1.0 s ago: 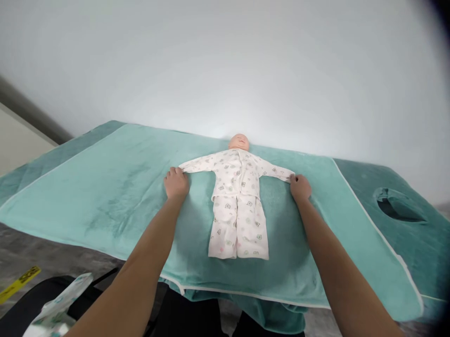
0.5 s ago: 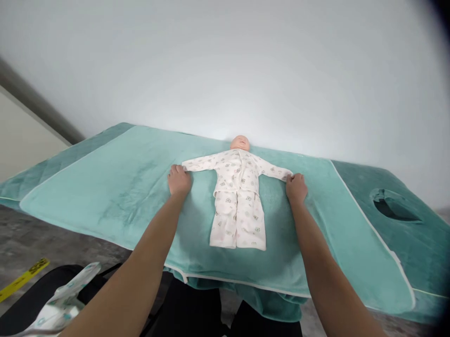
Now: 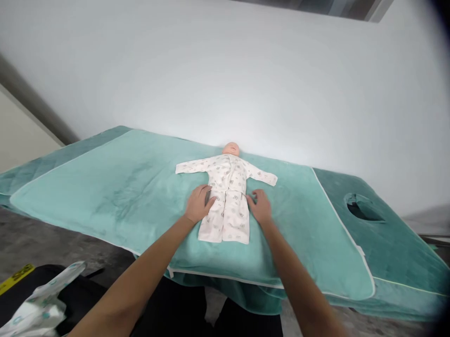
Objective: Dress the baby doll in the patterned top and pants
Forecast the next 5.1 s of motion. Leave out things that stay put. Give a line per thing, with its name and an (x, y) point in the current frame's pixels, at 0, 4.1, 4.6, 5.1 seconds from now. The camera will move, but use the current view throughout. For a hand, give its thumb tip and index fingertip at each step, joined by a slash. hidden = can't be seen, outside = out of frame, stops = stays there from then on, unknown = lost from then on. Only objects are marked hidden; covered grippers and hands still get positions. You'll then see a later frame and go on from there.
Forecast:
right hand: (247, 196)/(249, 194) (256, 194)/(259, 193) (255, 194)/(258, 193) (243, 196)/(244, 189)

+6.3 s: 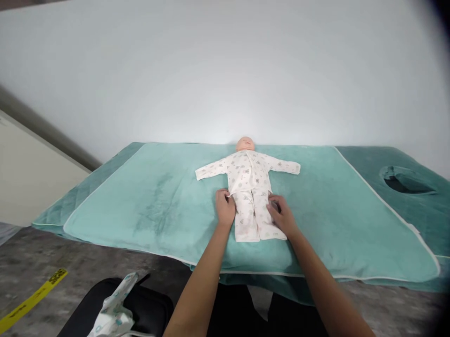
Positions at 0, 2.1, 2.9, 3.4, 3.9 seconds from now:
right hand: (268, 209)/(270, 203) (264, 174)/(265, 167) (281, 169)/(278, 166) (294, 165)/(291, 163) (300, 169)/(300, 163)

